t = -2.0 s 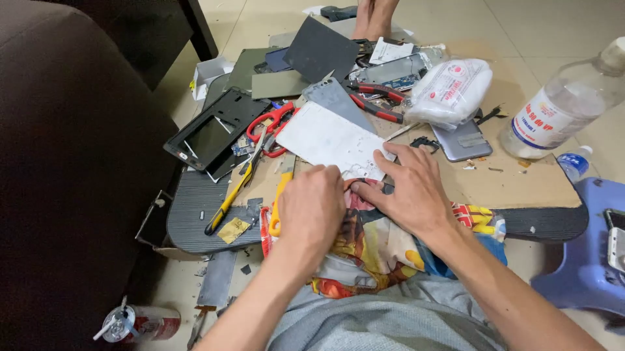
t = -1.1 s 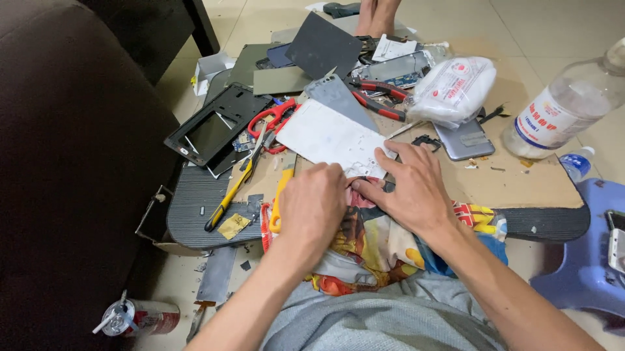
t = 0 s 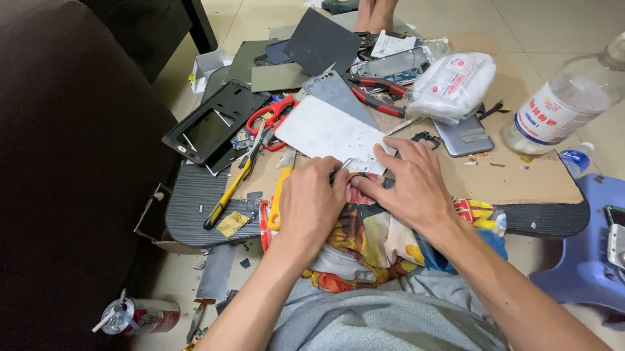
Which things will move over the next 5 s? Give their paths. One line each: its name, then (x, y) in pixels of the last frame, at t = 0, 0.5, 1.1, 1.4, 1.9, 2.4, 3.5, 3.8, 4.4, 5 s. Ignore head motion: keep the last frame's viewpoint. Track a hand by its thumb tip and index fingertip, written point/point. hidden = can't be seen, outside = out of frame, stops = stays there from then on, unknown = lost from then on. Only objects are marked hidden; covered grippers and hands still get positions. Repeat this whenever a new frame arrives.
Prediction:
curved metal tweezers: (341, 167) (339, 167) (338, 166) (337, 166) (347, 180) hidden hidden hidden hidden hidden
left hand: (343, 173)/(341, 170) (340, 173)/(340, 178) (337, 176)/(334, 182) (338, 174)/(333, 173) (340, 177)/(337, 177) (339, 180)/(339, 182) (340, 176)/(340, 179) (340, 174)/(340, 177) (338, 177)/(336, 181) (335, 179)/(334, 184)

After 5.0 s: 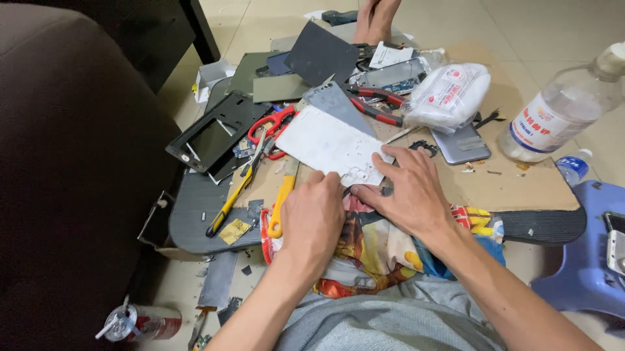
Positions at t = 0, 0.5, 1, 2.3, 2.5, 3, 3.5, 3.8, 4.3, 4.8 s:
curved metal tweezers: hidden hidden hidden (316, 161) (316, 161) (316, 161) (319, 159) (320, 158) (322, 157) (322, 149)
plastic bag of cotton wool: (448, 97) (448, 97) (448, 97) (439, 92) (435, 95) (440, 92) (437, 101) stops
white phone back cover: (333, 145) (333, 145) (333, 144) (322, 137) stops
small cotton tuft: hidden hidden hidden hidden hidden hidden (371, 136) (370, 150) (363, 155) (356, 160)
left hand: (335, 187)/(334, 192) (335, 187)/(334, 192) (338, 185)/(337, 187) (388, 132)/(386, 120) (397, 130)/(402, 117) (406, 124)/(407, 121) (375, 136)/(376, 146) (367, 151)/(359, 165) (322, 165)/(313, 159) (318, 163)/(314, 166)
right hand: (356, 188)/(373, 157) (356, 189)/(374, 158) (356, 185)/(374, 156) (412, 122)/(413, 117) (409, 135)/(413, 107) (411, 127)/(405, 110) (399, 141)/(382, 108) (379, 154)/(368, 148) (376, 159)/(362, 153) (364, 164)/(354, 156)

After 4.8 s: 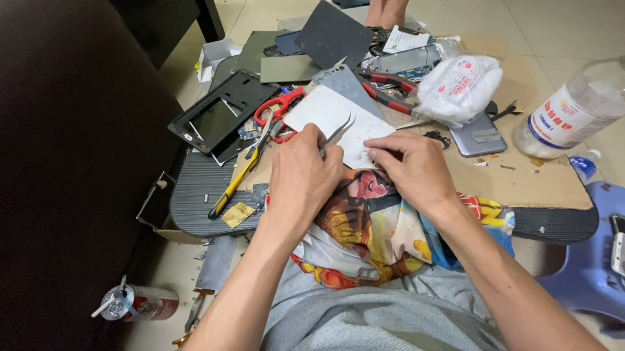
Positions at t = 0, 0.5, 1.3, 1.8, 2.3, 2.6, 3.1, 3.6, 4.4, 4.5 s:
curved metal tweezers: (335, 136) (334, 144) (356, 150) (346, 155) (353, 157) (352, 159) (349, 159) hidden hidden hidden
left hand: (328, 151)/(324, 154) (327, 157)/(323, 162) (353, 154)/(354, 159) (353, 164)/(348, 152) (351, 160)/(355, 161) (353, 165)/(356, 164) (350, 166)/(350, 164) (352, 171)/(350, 176) (349, 176)/(345, 184) (351, 172)/(347, 181)
right hand: (375, 154)/(365, 145) (367, 158)/(357, 159) (379, 152)/(379, 140) (381, 151)/(387, 135) (378, 160)/(385, 137) (378, 160)/(386, 136) (380, 160)/(385, 135) (368, 169)/(380, 146) (365, 171)/(376, 150) (364, 171)/(374, 150)

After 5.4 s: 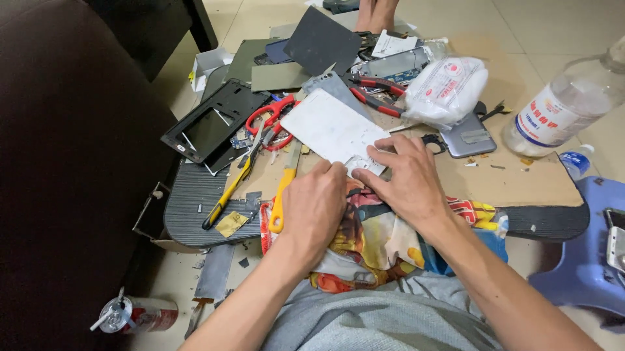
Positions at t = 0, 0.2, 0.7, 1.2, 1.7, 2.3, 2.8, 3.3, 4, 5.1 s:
left hand: (339, 176)/(336, 182) (342, 174)/(337, 181) (344, 168)/(337, 177) (343, 170)/(338, 176) (338, 166)/(335, 172) (335, 160)/(332, 167) (336, 164)/(332, 177) (334, 168)/(330, 178) (334, 167)/(337, 170) (336, 170)/(341, 167)
right hand: (358, 174)/(365, 152) (358, 174)/(365, 153) (360, 174)/(366, 153) (360, 174)/(366, 153) (359, 176)/(365, 154) (359, 176)/(365, 155) (360, 177)/(365, 155) (360, 177)/(364, 154) (357, 170)/(369, 153) (368, 165)/(367, 164)

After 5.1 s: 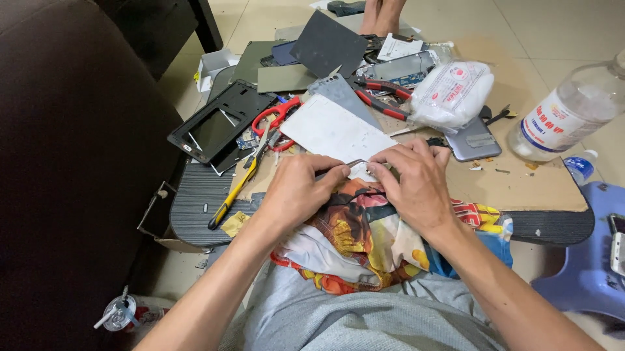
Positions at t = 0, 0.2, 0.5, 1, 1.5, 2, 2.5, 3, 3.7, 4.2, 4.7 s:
left hand: (340, 170)/(345, 167) (341, 171)/(345, 169) (342, 173)/(347, 172) (345, 169)/(346, 173) (342, 169)/(342, 170) (344, 170)/(344, 167) (343, 167)/(344, 165) (342, 165)/(345, 163) (341, 167)/(337, 174) (347, 167)/(345, 180) (347, 169)/(342, 178)
right hand: (371, 166)/(371, 165) (370, 166)/(372, 167) (370, 165)/(372, 166) (366, 174)/(378, 150) (365, 175)/(379, 150) (373, 166)/(373, 157) stops

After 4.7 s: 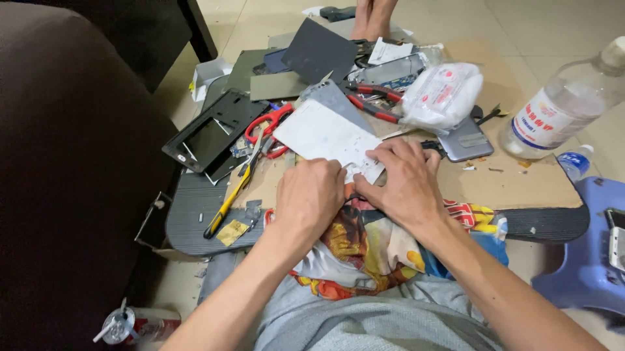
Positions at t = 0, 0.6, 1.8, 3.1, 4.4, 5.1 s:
right hand: (355, 176)/(369, 158) (358, 174)/(370, 156) (358, 176)/(370, 157) (356, 176)/(369, 157) (365, 170)/(365, 168) (367, 170)/(363, 167)

